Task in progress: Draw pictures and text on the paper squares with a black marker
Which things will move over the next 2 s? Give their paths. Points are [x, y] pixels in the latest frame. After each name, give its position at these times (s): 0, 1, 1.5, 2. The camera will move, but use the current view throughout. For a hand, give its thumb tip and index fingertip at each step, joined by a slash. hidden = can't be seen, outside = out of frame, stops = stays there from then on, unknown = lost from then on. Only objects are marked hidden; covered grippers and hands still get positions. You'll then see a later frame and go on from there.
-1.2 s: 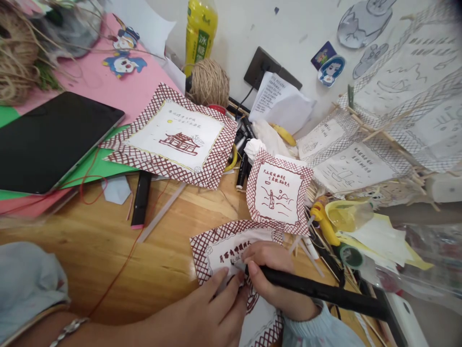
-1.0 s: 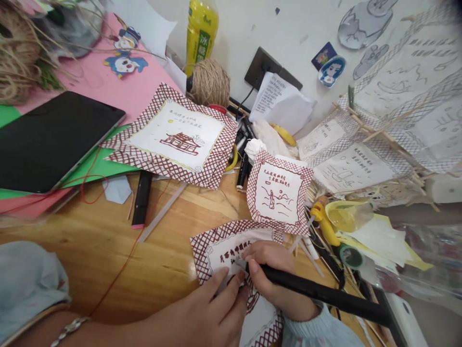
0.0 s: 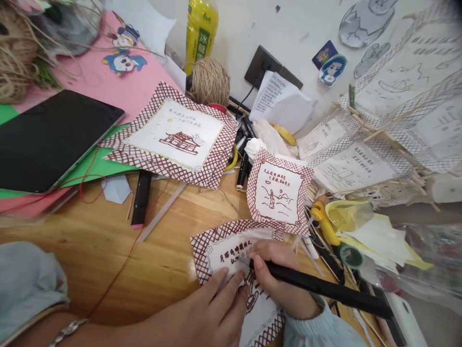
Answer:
black marker: [318, 286] [317, 275] [321, 275] [319, 279]
right hand: [250, 256]/[249, 269] [257, 251]/[253, 267] [261, 248]/[257, 264] [261, 250]/[256, 262]

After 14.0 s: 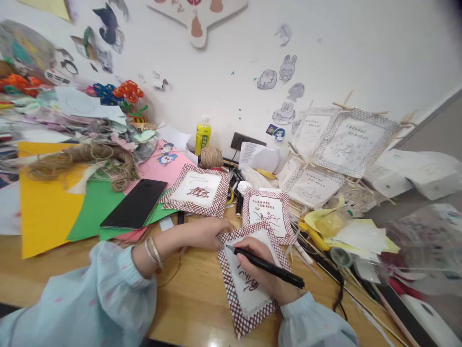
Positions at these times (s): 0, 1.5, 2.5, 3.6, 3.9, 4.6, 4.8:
black marker: [266, 266] [268, 282] [274, 283] [276, 273] [276, 271] stops
right hand: [239, 255]/[233, 250] [240, 267]/[233, 263] [244, 275]/[239, 269] [247, 274]/[241, 274] [246, 274]/[243, 276] [249, 277]/[246, 280] [249, 279]/[247, 283]

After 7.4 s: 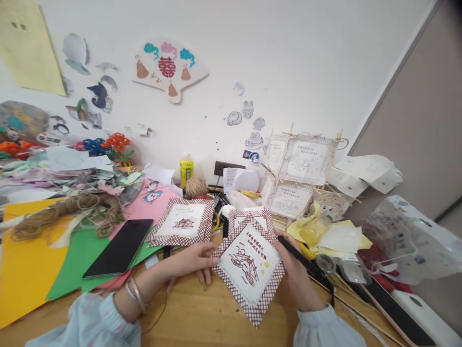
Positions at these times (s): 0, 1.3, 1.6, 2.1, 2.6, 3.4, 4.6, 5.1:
black marker: [302, 258] [250, 282] [249, 283] [251, 286] [254, 285] [258, 287] [263, 285] [263, 284]
paper square with bridge drawing: [249, 267] [250, 284] stops
left hand: [223, 262]/[222, 260] [213, 263]/[220, 260] stops
right hand: [276, 244]/[273, 238] [233, 278]/[224, 271] [232, 278]/[222, 271] [234, 282]/[224, 274] [238, 283]/[227, 277] [241, 287]/[231, 279] [243, 289]/[237, 285] [241, 290]/[238, 288]

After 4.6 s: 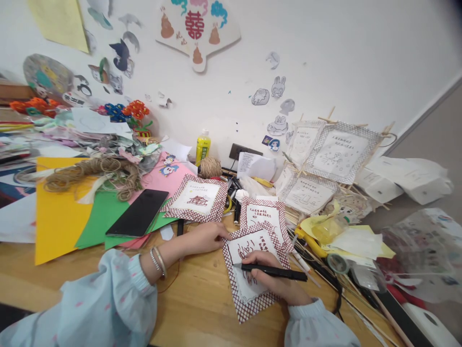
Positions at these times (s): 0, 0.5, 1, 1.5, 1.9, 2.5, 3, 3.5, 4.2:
black marker: [272, 271] [273, 270] [274, 268] [274, 268] [279, 282] [281, 288] [283, 287] [283, 285] [284, 283]
right hand: [252, 271]/[245, 266] [250, 271]/[247, 269] [253, 272]/[250, 270] [253, 273]/[252, 273] [256, 280]/[250, 276] [259, 286]/[250, 280] [258, 286]/[253, 285] [259, 287]/[255, 288] [260, 289]/[257, 291]

